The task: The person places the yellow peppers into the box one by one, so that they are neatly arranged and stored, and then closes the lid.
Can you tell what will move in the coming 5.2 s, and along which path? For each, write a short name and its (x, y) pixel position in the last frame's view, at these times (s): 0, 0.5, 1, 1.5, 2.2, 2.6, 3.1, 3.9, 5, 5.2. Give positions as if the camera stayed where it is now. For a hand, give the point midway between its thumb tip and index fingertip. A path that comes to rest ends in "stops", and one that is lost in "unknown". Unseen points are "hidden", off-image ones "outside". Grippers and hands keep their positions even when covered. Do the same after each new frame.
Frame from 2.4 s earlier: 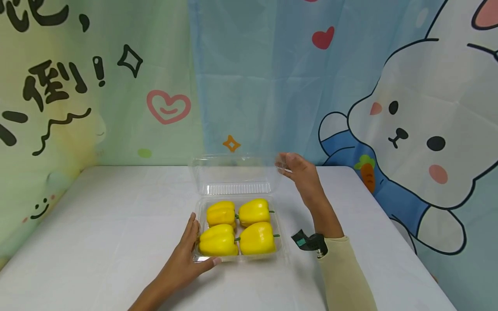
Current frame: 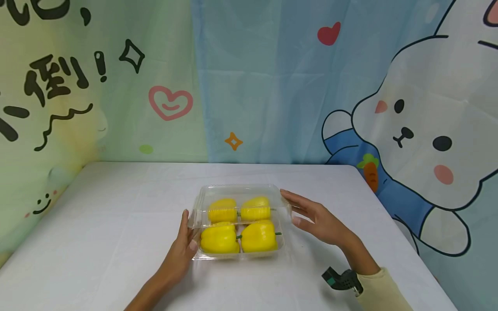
left hand: (200, 217) (193, 213) (195, 214) (212, 227) (216, 232) (215, 230) (210, 228) (207, 243) (203, 245) (203, 245)
right hand: (291, 204) (291, 210) (290, 220) (288, 227) (288, 227) (289, 220) (288, 222) (286, 223) stops

